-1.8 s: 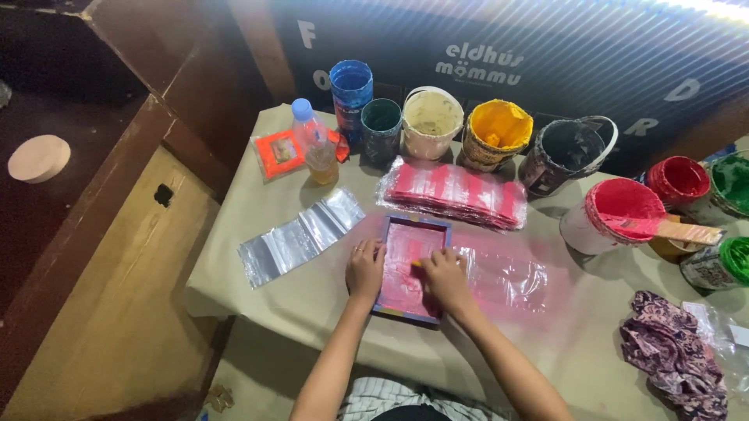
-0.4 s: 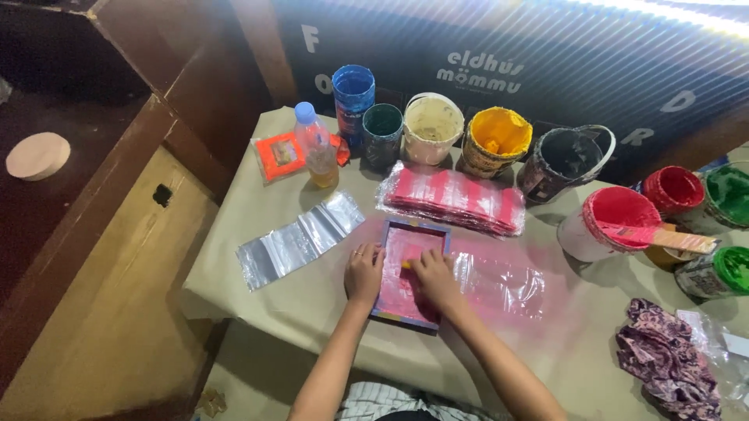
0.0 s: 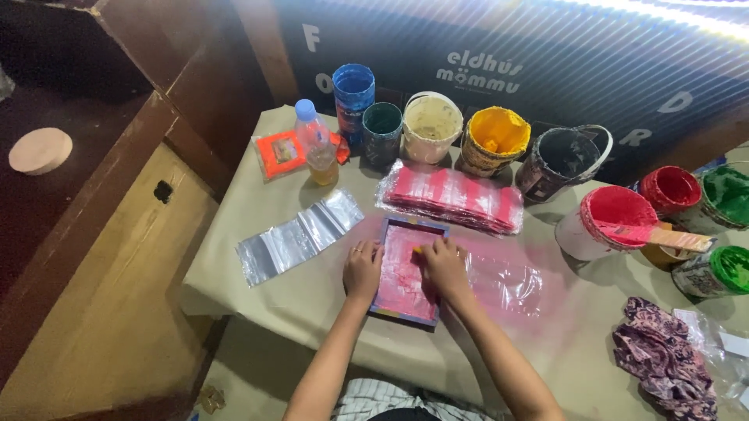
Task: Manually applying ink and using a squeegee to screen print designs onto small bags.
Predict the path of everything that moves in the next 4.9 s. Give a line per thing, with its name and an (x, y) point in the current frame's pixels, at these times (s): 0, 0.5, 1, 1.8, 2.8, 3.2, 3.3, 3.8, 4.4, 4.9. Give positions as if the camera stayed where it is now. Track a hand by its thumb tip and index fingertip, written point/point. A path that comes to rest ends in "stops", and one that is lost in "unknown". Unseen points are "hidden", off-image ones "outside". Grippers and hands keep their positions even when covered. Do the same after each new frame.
small yellow squeegee: (419, 250) (397, 262) (425, 240) (427, 253) (428, 259) (419, 245) (415, 261) (418, 229) (408, 274) (422, 236)
right hand: (423, 261)/(423, 251) (400, 275)/(399, 264) (430, 246)/(429, 241) (433, 262)/(432, 255) (434, 267)/(432, 261) (423, 253)/(421, 248) (419, 271)/(416, 263) (421, 239)/(420, 232) (417, 291)/(411, 275) (428, 243)/(426, 239)

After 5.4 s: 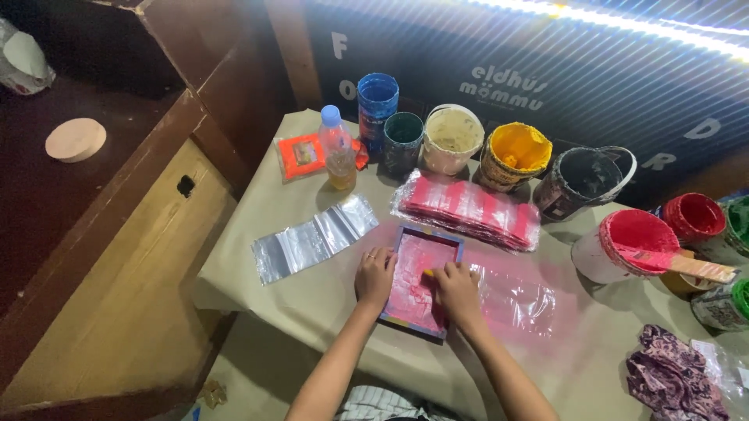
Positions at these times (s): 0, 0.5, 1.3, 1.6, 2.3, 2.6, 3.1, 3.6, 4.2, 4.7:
small yellow squeegee: (429, 274) (423, 261) (418, 245) (409, 279) (427, 264) (427, 280) (440, 258) (437, 268) (426, 278) (427, 241)
right hand: (437, 281)/(434, 274) (429, 274)/(424, 262) (421, 256)/(420, 247) (410, 291)/(410, 282) (432, 278)/(428, 266) (432, 295)/(432, 283) (444, 263)/(444, 261) (444, 276)/(442, 269) (432, 288)/(428, 279) (432, 251)/(429, 242)

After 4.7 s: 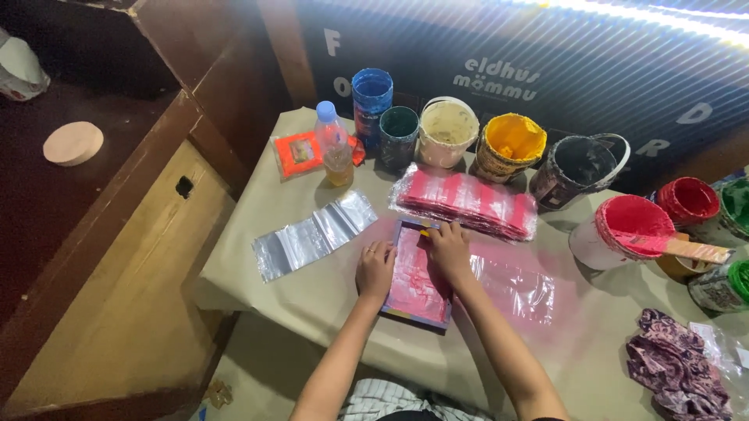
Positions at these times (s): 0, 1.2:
small yellow squeegee: (426, 234) (434, 254)
right hand: (431, 243)/(428, 234) (438, 261)/(437, 255)

